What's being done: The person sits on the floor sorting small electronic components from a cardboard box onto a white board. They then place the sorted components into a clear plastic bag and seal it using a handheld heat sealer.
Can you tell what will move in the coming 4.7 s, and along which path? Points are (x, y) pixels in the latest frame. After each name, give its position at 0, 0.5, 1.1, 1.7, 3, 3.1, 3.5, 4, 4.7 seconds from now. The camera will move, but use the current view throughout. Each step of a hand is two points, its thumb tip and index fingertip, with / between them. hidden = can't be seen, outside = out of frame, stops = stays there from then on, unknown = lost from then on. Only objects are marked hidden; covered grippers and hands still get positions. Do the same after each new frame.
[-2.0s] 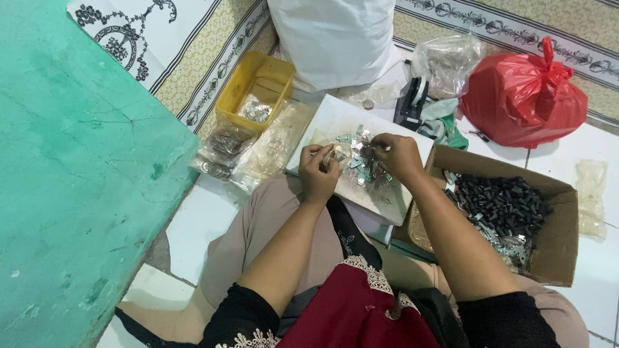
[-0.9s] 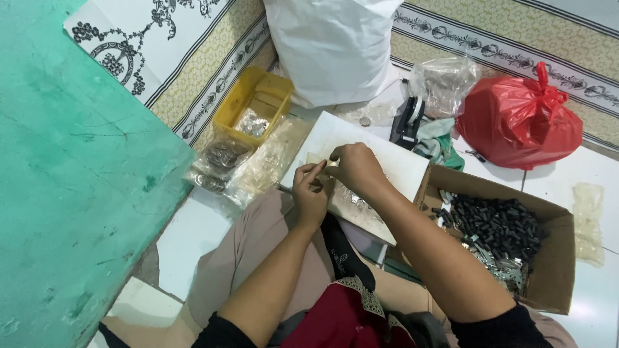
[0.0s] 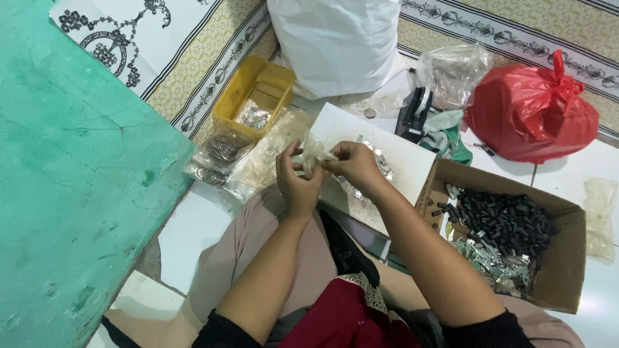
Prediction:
small clear plastic bag: (313, 155) (324, 174) (324, 173) (330, 168) (336, 167) (336, 168) (330, 165) (336, 166) (327, 164)
pile of small silver metal pieces: (375, 166) (375, 166) (375, 166) (359, 160) (363, 164) (366, 161) (366, 161) (366, 161) (354, 164)
left hand: (317, 163)/(297, 142) (323, 182)/(330, 171) (314, 170)/(320, 170) (324, 167)/(321, 165) (330, 168)/(330, 157) (329, 168)/(330, 155) (330, 169)/(331, 155) (327, 168)/(329, 152) (318, 167)/(320, 151)
right hand: (322, 165)/(328, 160) (333, 167)/(337, 156) (336, 179)/(331, 179) (364, 181)/(371, 163) (370, 161)/(370, 150) (358, 155)/(361, 143) (341, 165)/(335, 155) (364, 143)/(357, 134) (356, 168)/(355, 156)

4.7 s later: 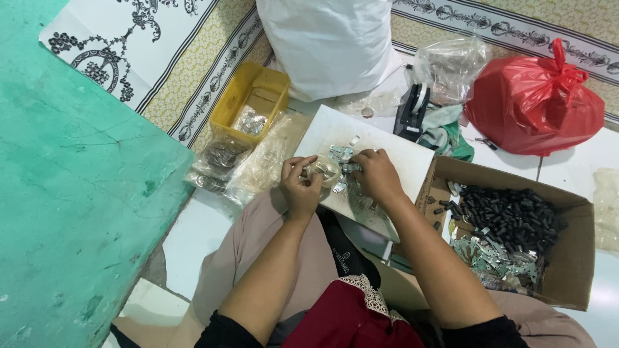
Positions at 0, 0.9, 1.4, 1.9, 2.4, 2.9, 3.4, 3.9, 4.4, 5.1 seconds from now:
small clear plastic bag: (323, 172) (329, 173) (320, 174) (318, 167) (335, 169) (338, 171) (333, 172) (339, 172) (343, 175) (354, 177)
pile of small silver metal pieces: (350, 172) (368, 180) (368, 180) (355, 188) (362, 189) (371, 190) (369, 194) (369, 194) (373, 178) (372, 171)
left hand: (314, 175)/(316, 159) (323, 176)/(318, 159) (324, 176)/(317, 158) (309, 175)/(304, 155) (330, 177)/(324, 154) (334, 179)/(327, 157) (335, 179)/(331, 157) (333, 180)/(329, 156) (337, 184)/(335, 159) (345, 188)/(343, 160)
right hand: (355, 174)/(354, 161) (364, 155)/(371, 143) (327, 169)/(320, 160) (339, 158)/(333, 141) (362, 176)/(353, 165) (369, 168)/(364, 160) (345, 174)/(337, 165) (380, 175)/(379, 159) (380, 198)/(385, 171) (381, 187)/(380, 175)

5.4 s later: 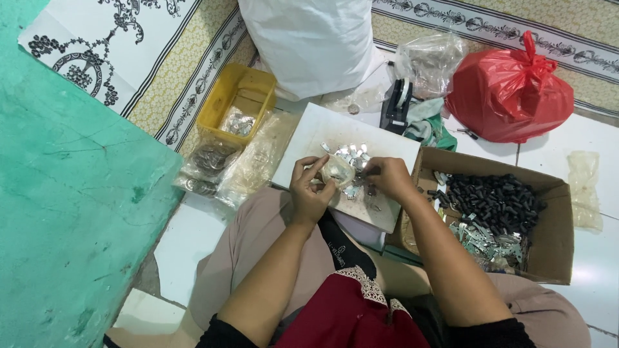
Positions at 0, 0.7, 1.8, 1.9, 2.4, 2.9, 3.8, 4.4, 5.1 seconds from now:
small clear plastic bag: (337, 172) (331, 171) (308, 161) (308, 161) (325, 165) (330, 166) (328, 170) (332, 167) (322, 163)
pile of small silver metal pieces: (357, 168) (354, 182) (341, 166) (341, 167) (347, 177) (352, 183) (352, 183) (352, 183) (352, 174)
left hand: (330, 181)/(325, 155) (333, 181)/(327, 156) (298, 172)/(296, 150) (297, 171)/(294, 150) (316, 173)/(311, 151) (327, 174)/(318, 151) (334, 175)/(325, 152) (331, 175)/(323, 151) (319, 170)/(309, 149)
right hand: (367, 182)/(365, 174) (336, 165)/(340, 155) (326, 174)/(322, 157) (327, 186)/(323, 166) (353, 176)/(345, 166) (353, 173)/(351, 162) (333, 168)/(334, 156) (345, 159)/(340, 151) (367, 168)/(365, 155)

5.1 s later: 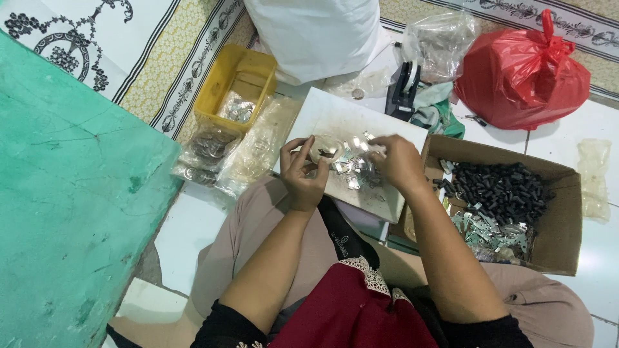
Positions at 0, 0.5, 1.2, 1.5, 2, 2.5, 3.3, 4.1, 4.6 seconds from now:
small clear plastic bag: (325, 151) (330, 153) (324, 153) (330, 155) (344, 160) (336, 157) (318, 148) (336, 155) (345, 160)
pile of small silver metal pieces: (356, 162) (355, 161) (358, 164) (358, 165) (365, 175) (365, 175) (350, 159) (360, 177) (365, 177)
left hand: (321, 158)/(311, 136) (325, 161)/(316, 138) (317, 156)/(308, 137) (330, 163)/(319, 140) (339, 167)/(330, 144) (340, 165)/(332, 143) (317, 155)/(301, 134) (333, 162)/(322, 144) (343, 167)/(331, 146)
right hand: (372, 155)/(370, 142) (368, 178)/(364, 160) (367, 176)/(363, 161) (369, 169)/(365, 162) (377, 150)/(378, 142) (347, 166)/(337, 155) (330, 171)/(364, 135) (351, 161)/(349, 150) (362, 140)/(369, 131)

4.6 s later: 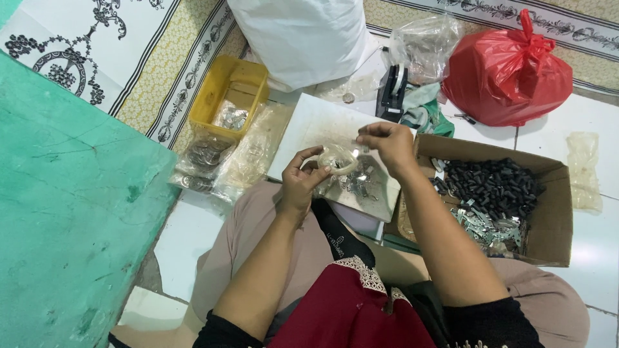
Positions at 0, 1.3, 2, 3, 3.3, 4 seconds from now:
small clear plastic bag: (337, 160) (299, 147) (334, 156) (337, 159) (330, 161) (317, 150)
left hand: (335, 168)/(323, 148) (298, 153)/(283, 141) (329, 163)/(319, 149) (334, 167)/(322, 149) (336, 168)/(323, 150) (308, 157)/(296, 145)
right hand: (354, 142)/(360, 132) (319, 173)/(312, 161) (359, 186)/(349, 174) (366, 151)/(367, 137) (340, 152)/(335, 141) (348, 131)/(341, 126)

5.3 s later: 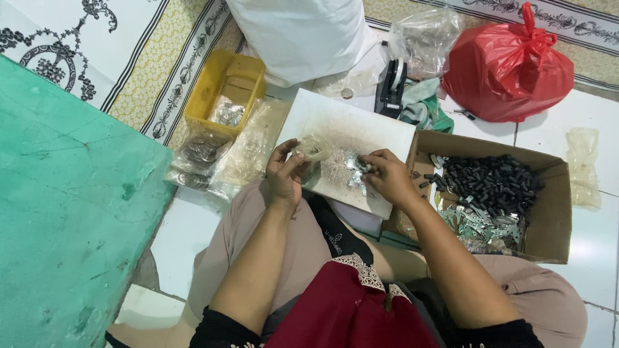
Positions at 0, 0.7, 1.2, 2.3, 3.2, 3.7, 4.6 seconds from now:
small clear plastic bag: (313, 149) (317, 149) (319, 151) (331, 158) stops
left hand: (306, 155)/(295, 142) (309, 156)/(299, 144) (314, 157)/(303, 143) (328, 165)/(317, 149) (323, 161)/(312, 146) stops
right hand: (362, 181)/(361, 161) (341, 186)/(344, 154) (355, 178)/(349, 166) (343, 151)/(342, 135) (352, 156)/(345, 148) (348, 169)/(346, 162) (355, 136)/(364, 114)

